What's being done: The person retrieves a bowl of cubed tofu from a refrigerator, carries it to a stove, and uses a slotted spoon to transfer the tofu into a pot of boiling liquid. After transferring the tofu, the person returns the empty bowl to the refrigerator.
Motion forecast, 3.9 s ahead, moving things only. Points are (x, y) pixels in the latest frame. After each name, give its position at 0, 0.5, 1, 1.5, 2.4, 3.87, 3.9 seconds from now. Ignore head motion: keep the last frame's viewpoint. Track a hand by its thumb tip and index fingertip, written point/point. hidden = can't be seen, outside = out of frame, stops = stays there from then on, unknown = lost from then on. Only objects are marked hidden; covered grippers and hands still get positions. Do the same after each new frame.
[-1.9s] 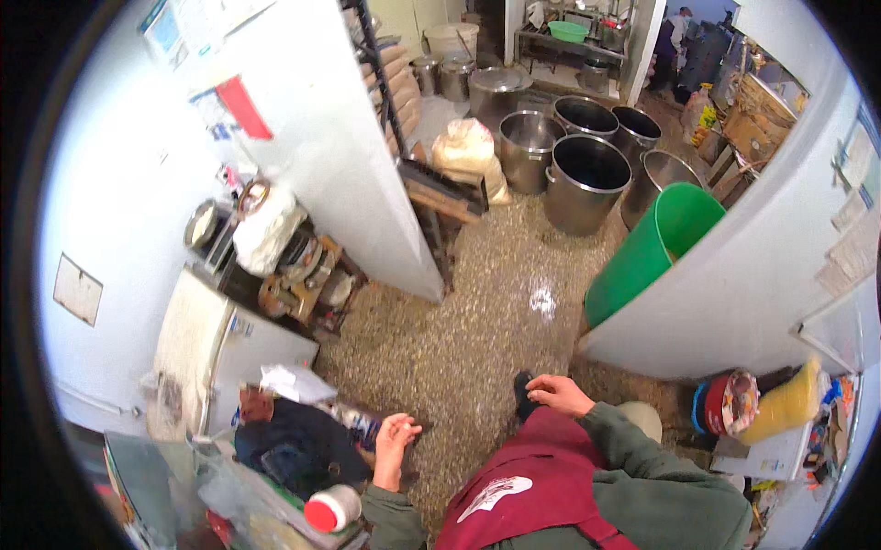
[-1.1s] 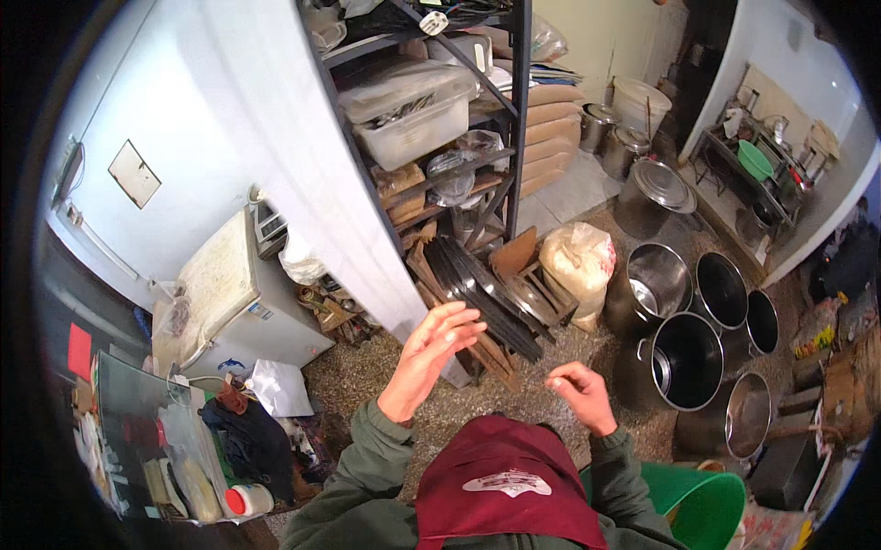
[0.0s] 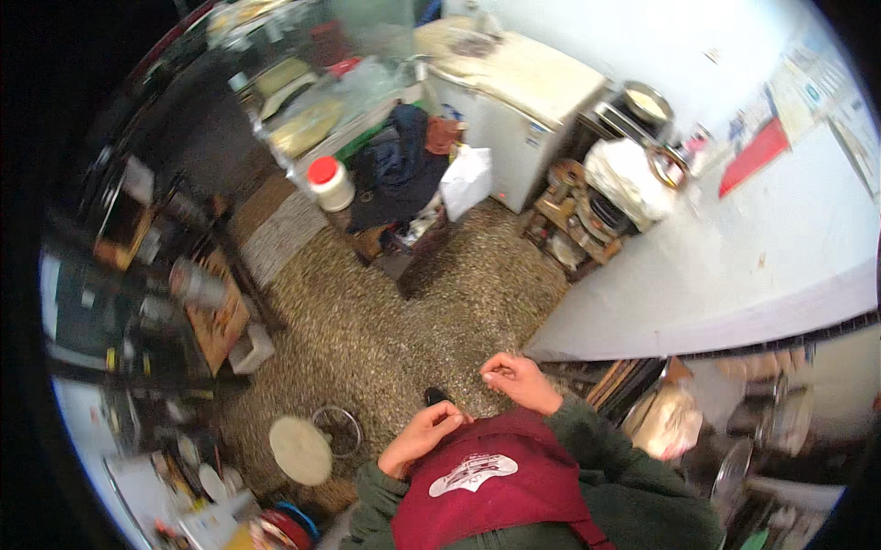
left hand: (460, 416)/(465, 423) (389, 321)/(401, 320) (125, 326)/(126, 295) (100, 210)/(105, 205) (123, 122)/(126, 121) (223, 148)/(228, 156) (223, 147)/(228, 153)
right hand: (488, 379)/(486, 377) (444, 274)/(443, 278) (265, 283)/(264, 285) (207, 222)/(207, 223) (183, 142)/(183, 144) (223, 208)/(225, 210) (224, 209)/(225, 211)

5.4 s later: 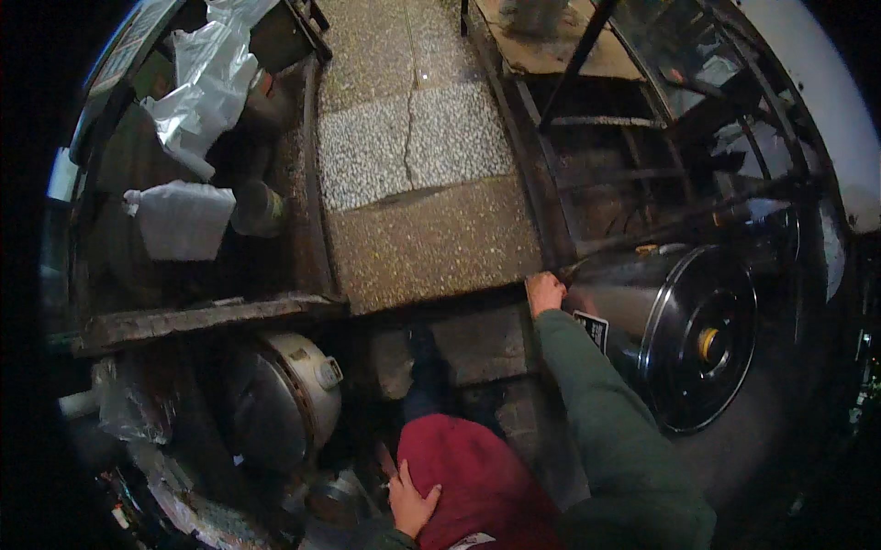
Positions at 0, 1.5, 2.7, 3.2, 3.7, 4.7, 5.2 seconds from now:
left hand: (440, 490)/(401, 462) (388, 434)/(367, 409) outside outside outside unknown
right hand: (538, 292)/(542, 287) (558, 314)/(564, 317) outside outside outside outside outside

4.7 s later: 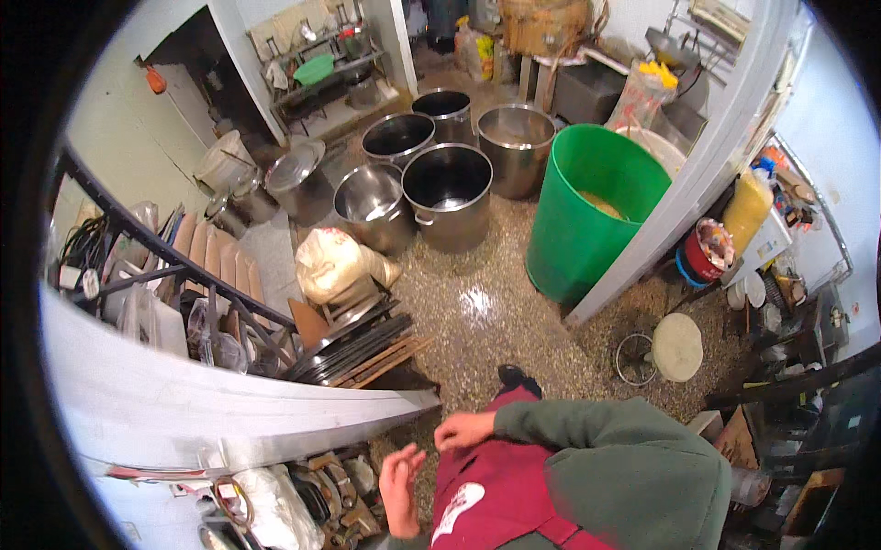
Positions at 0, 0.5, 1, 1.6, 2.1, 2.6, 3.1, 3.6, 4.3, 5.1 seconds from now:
steel bowl of cubed tofu: (220, 536) (220, 536) (220, 536) (220, 536) outside outside outside (673, 529) (753, 488) (795, 359)
left hand: (403, 462)/(407, 452) outside outside outside outside outside outside (660, 507)/(658, 502) (730, 472)/(726, 473) (785, 366)/(785, 367)
right hand: (442, 451)/(443, 451) (362, 526)/(357, 526) (272, 539)/(274, 541) (211, 508)/(206, 503) (209, 520)/(208, 520) outside outside outside (749, 519)/(756, 510) (813, 364)/(808, 361)

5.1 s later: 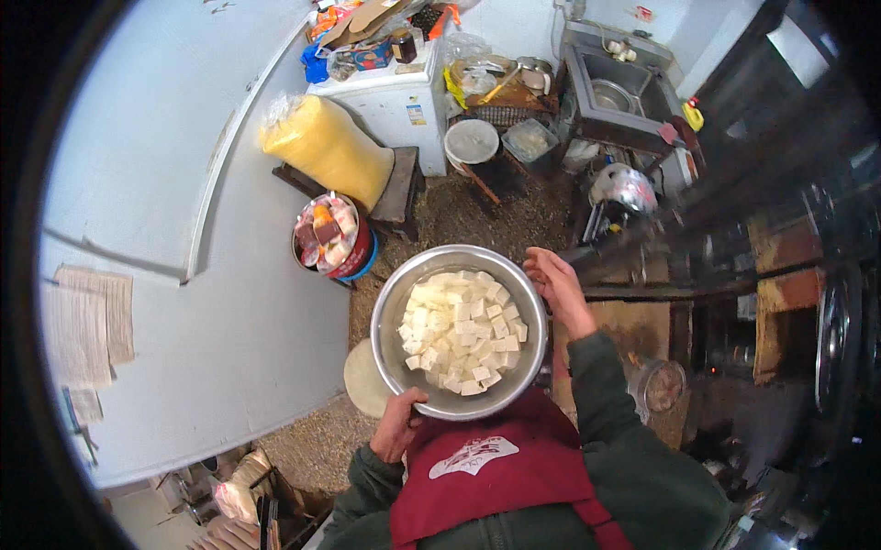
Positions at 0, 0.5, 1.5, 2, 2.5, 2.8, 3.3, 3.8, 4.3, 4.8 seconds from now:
steel bowl of cubed tofu: (458, 333) (412, 190) (427, 165) (442, 148) (509, 314) (584, 453) (689, 507) (766, 480) (809, 429) (813, 386)
slotted spoon with yellow-trimmed handle: (502, 82) (502, 82) (515, 70) (519, 196) (564, 431) (598, 537) (705, 547) (779, 498) (822, 436) (829, 377)
left hand: (421, 394)/(419, 396) (389, 258)/(386, 259) (407, 192)/(406, 196) (386, 186)/(388, 189) (427, 299)/(437, 300) (504, 419)/(508, 419) (652, 481)/(650, 481) (736, 465)/(733, 467) (789, 426)/(786, 428) (794, 397)/(792, 398)
right hand: (539, 257)/(528, 254) (499, 141)/(500, 147) (507, 101)/(509, 105) (515, 252)/(516, 258) (510, 452)/(507, 451) (543, 534)/(537, 537) (665, 549)/(659, 549) (748, 505)/(747, 504) (798, 450)/(795, 452) (811, 395)/(810, 396)

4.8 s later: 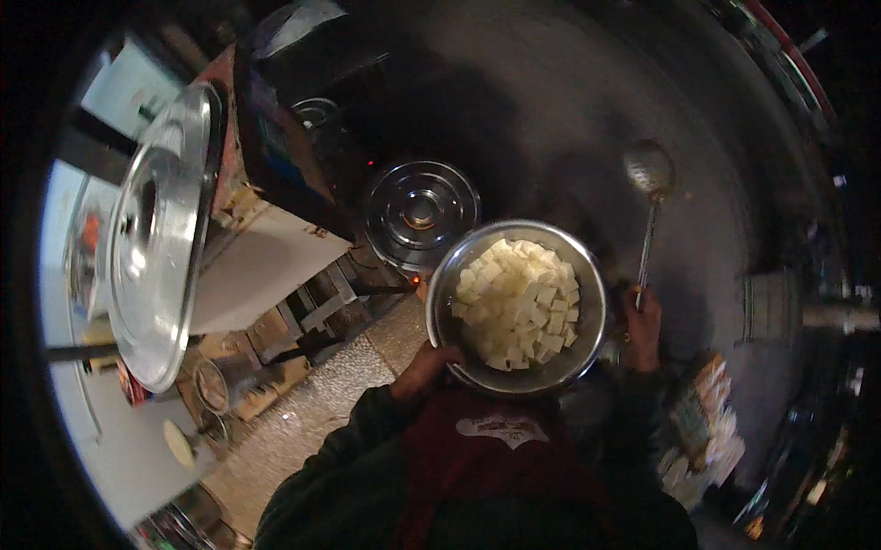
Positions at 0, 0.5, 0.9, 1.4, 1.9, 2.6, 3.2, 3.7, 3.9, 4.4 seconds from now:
steel bowl of cubed tofu: (516, 308) (500, 287) (503, 307) (526, 317) (527, 313) (536, 318) (533, 333) (516, 320) (525, 321) (527, 321)
slotted spoon with yellow-trimmed handle: (650, 227) (498, 151) (413, 222) (385, 246) hidden hidden hidden (419, 160) (487, 265) (503, 286)
round steel pot lid with brass-colored knob: (421, 213) (421, 213) (421, 213) (418, 224) (426, 178) (415, 37) (434, 62) (453, 89) stops
left hand: (463, 354)/(466, 354) (505, 346)/(506, 346) (546, 350)/(544, 348) (581, 326)/(578, 324) (579, 311)/(578, 309) (588, 300)/(584, 302) (581, 314)/(578, 317) (568, 306)/(564, 304) (572, 310)/(567, 307) (568, 304)/(560, 298)
right hand: (624, 293)/(626, 294) (533, 192)/(531, 183) (456, 205)/(433, 193) (430, 222)/(406, 213) (433, 165)/(417, 158) (482, 138)/(477, 141) (438, 70)/(437, 68) (486, 147)/(460, 147) (530, 206)/(509, 218) (524, 232)/(513, 252)

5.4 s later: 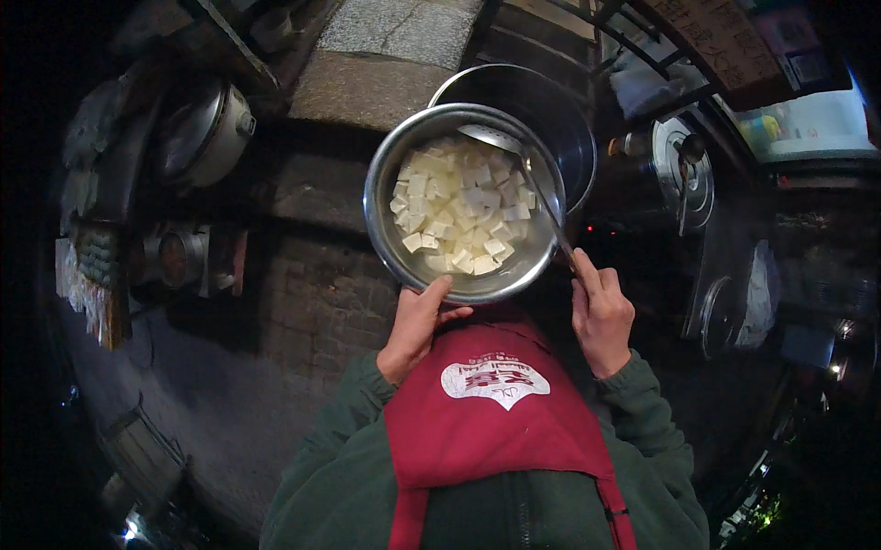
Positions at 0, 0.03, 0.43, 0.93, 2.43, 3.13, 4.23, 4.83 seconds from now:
steel bowl of cubed tofu: (464, 203) (464, 204) (469, 203) (473, 202) (474, 207) (479, 204) stops
slotted spoon with yellow-trimmed handle: (542, 199) (543, 200) (552, 203) (567, 204) (572, 217) (576, 208) (554, 221) (570, 230)
left hand: (446, 276)/(456, 272) (447, 277)/(457, 272) (451, 280)/(459, 274) (454, 282)/(460, 276) (455, 286)/(462, 279) (469, 286)/(475, 276) (465, 285)/(475, 280) (461, 281)/(471, 275)
right hand: (582, 284)/(580, 252) (580, 285)/(580, 253) (586, 299)/(593, 262) (603, 297)/(607, 260) (605, 308)/(603, 272) (619, 305)/(625, 263) (589, 306)/(581, 273) (601, 310)/(589, 283)

